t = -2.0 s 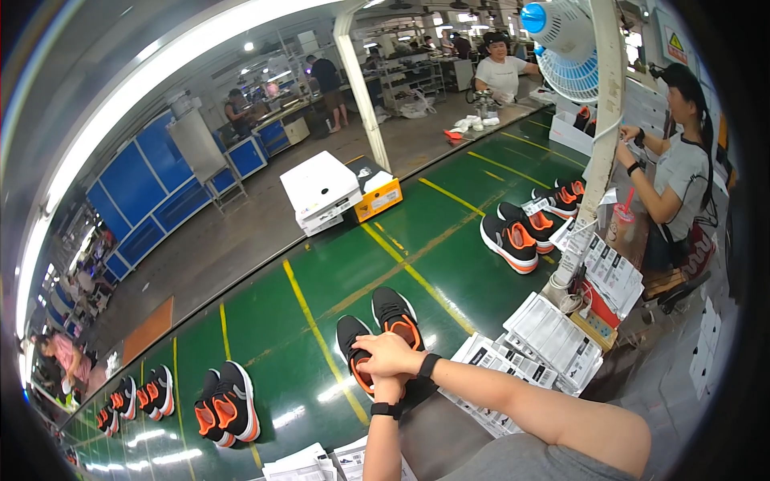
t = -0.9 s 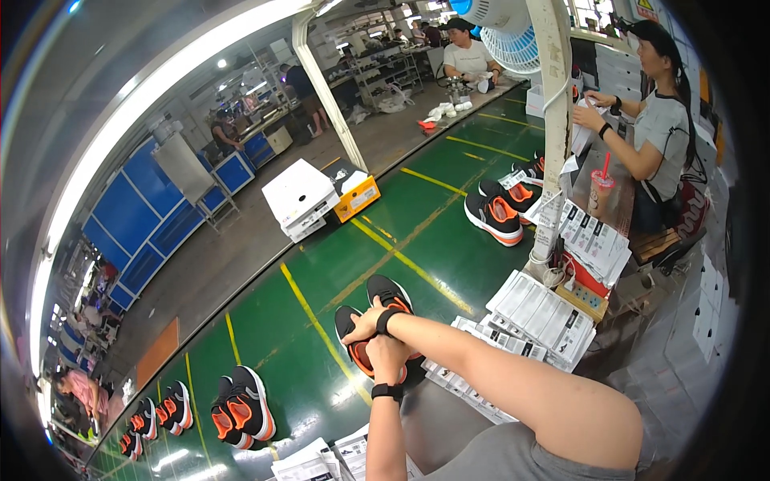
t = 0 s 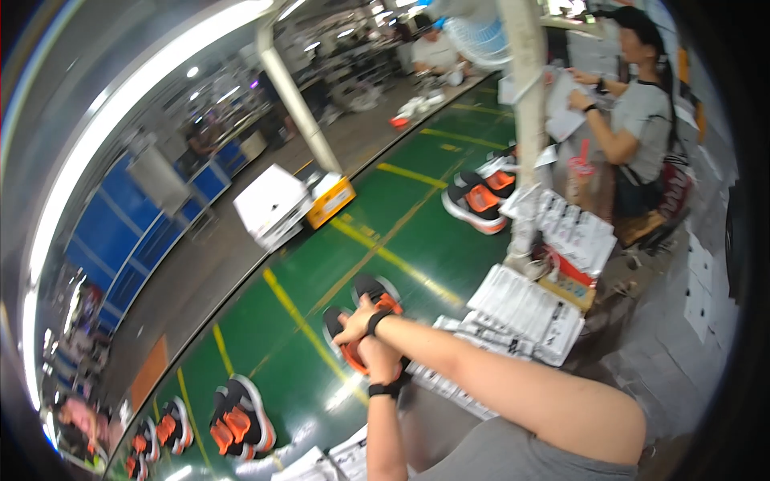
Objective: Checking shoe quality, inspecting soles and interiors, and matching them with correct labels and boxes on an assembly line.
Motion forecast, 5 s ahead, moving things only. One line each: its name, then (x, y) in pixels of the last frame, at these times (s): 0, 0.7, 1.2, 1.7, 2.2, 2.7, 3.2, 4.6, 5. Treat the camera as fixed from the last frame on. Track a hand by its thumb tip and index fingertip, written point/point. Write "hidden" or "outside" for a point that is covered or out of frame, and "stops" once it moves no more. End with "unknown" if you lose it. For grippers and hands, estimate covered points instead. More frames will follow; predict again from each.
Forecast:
black and orange sneaker (left foot): (343, 337) (353, 330) (357, 325) (361, 322) (366, 331) (379, 317) (324, 355) (330, 342) (334, 343)
black and orange sneaker (right foot): (378, 301) (389, 301) (392, 299) (395, 296) (393, 300) (404, 291) (351, 331) (362, 321) (363, 320)
left hand: (399, 327)/(387, 312) (416, 321)/(395, 329) (419, 316)/(398, 324) (422, 313)/(403, 319) (425, 318)/(405, 325) (437, 308)/(417, 314) (373, 358)/(354, 361) (383, 352)/(365, 355) (390, 351)/(372, 355)

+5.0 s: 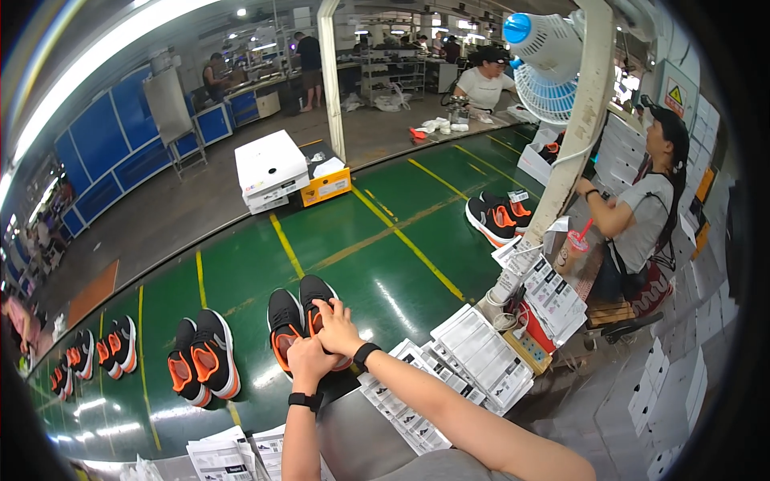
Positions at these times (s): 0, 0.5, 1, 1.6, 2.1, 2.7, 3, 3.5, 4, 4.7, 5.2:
black and orange sneaker (left foot): (286, 326) (292, 323) (296, 319) (305, 315) (325, 312) (338, 310) stops
black and orange sneaker (right foot): (322, 313) (326, 310) (332, 308) (341, 305) (345, 304) (342, 307) (348, 306) (367, 296) (366, 296) (374, 283) (421, 280)
pair of black and orange sneakers: (203, 358) (203, 358) (203, 358) (203, 358) (203, 358) (203, 358) (203, 358) (203, 358) (241, 348) (192, 355) (200, 355)
left hand: (340, 352)/(321, 350) (346, 347)/(328, 345) (352, 344)/(334, 341) (363, 337)/(344, 336) (361, 352)/(351, 335) unknown
right hand: (320, 331)/(315, 301) (331, 327)/(323, 296) (335, 322)/(329, 292) (344, 318)/(338, 288) (359, 312)/(354, 283) (355, 310)/(350, 279) (356, 309)/(353, 279) (374, 287)/(372, 257) (372, 290)/(370, 264) (362, 317)/(370, 295) (689, 384)/(661, 375)

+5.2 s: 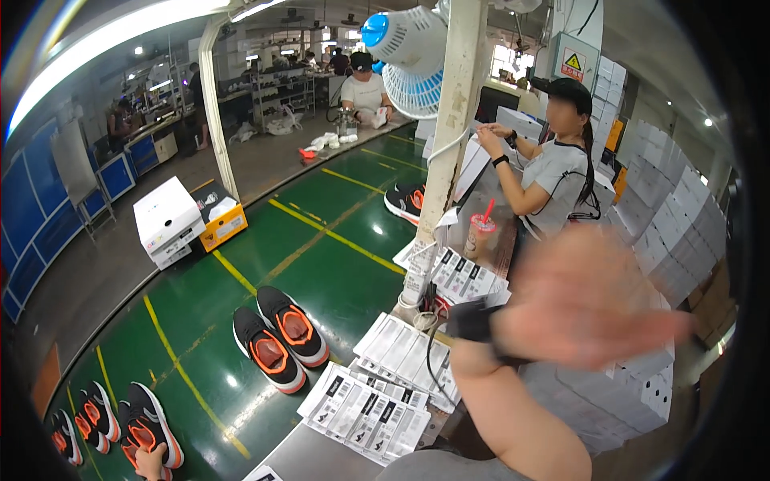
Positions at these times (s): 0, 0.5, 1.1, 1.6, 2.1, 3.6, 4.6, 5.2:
black and orange sneaker (left foot): (267, 350) (267, 350) (270, 340) (275, 339) (283, 336) (272, 312) (303, 444) (304, 445)
black and orange sneaker (right foot): (294, 326) (294, 326) (292, 314) (286, 314) (294, 307) (294, 293) (326, 409) (325, 405)
pair of black and orange sneakers: (149, 430) (150, 427) (153, 425) (154, 423) (144, 429) (121, 436) stops
left hand: (163, 449)/(150, 451) (163, 446)/(150, 449) (136, 428)/(138, 437) (143, 440)/(135, 440) (125, 444)/(115, 435) (294, 473)/(269, 454) (344, 444)/(320, 423) (341, 454)/(328, 428)
right hand: (645, 357)/(601, 363) (278, 361)/(275, 327) (278, 357)/(289, 348) (295, 334)/(298, 336) (303, 332)/(308, 333) (293, 302)/(297, 285) (350, 468)/(362, 446) (349, 473)/(352, 444)

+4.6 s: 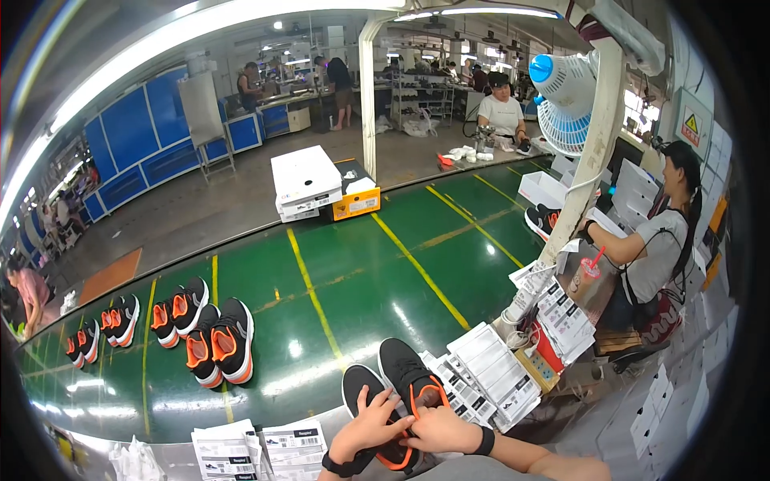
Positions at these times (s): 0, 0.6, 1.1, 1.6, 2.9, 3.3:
left hand: (410, 420)/(397, 395) (405, 426)/(403, 401) (409, 393)/(418, 384) (410, 398)/(417, 390) unknown
right hand: (402, 444)/(421, 429) (401, 447)/(416, 423) (409, 350)/(420, 363) stops

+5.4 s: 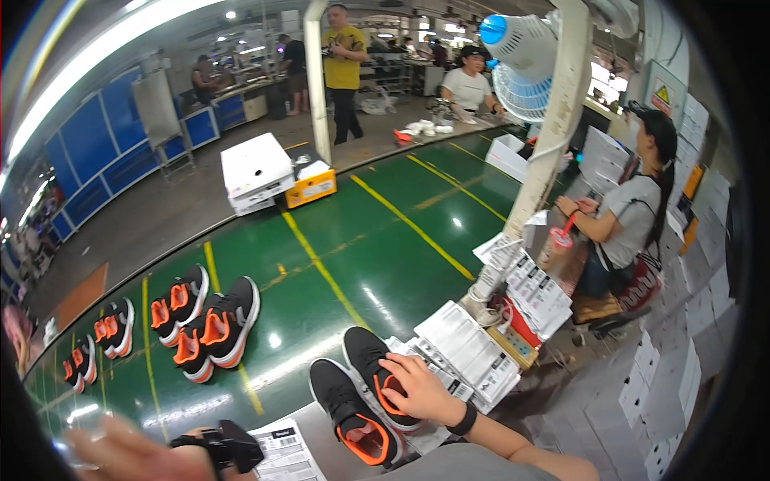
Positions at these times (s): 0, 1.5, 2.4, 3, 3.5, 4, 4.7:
left hand: outside (351, 434)/(335, 414) (352, 453)/(328, 419) (342, 463)/(328, 424) unknown
right hand: (384, 393)/(380, 364) (384, 383)/(368, 368) (386, 377)/(371, 364) (387, 380)/(372, 366) (388, 380)/(372, 367) (396, 381)/(380, 367) (398, 374)/(385, 363)

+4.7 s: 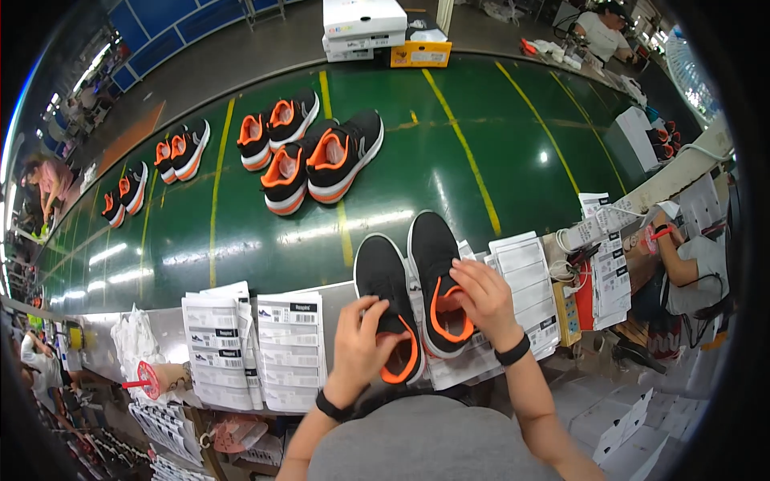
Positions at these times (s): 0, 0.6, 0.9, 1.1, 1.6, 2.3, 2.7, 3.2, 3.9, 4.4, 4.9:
black and orange sneaker (left foot): (387, 305) (379, 301) (371, 307) (373, 305) (369, 310) (359, 307) (396, 267) (439, 154) (460, 162) (459, 163) (507, 222)
black and orange sneaker (right foot): (440, 284) (434, 295) (429, 293) (431, 296) (428, 296) (424, 297) (510, 264) (531, 183) (508, 166) (505, 163) (534, 174)
white Geox shoe box: (365, 18) (365, 18) (365, 18) (365, 18) (365, 18) (365, 18) (365, 18) (365, 18) (381, 10) (385, 14) outside
left hand: (401, 333)/(387, 307) (375, 321)/(365, 305) (387, 349)/(374, 319) (367, 304)/(360, 282) (372, 251)/(368, 261) (351, 327)/(357, 279) (362, 383)/(363, 349) (417, 182)/(406, 142) (349, 38)/(368, 8) (358, 31)/(357, 10) outside
right hand: (462, 290)/(456, 271) (429, 253)/(430, 252) (422, 245)/(424, 248) (422, 250)/(426, 250) (422, 244)/(424, 246) (462, 309)/(443, 265) (515, 264)/(529, 240) (540, 221)/(545, 193) (463, 234)/(474, 204) (463, 213)/(483, 203) (562, 269)/(580, 245)

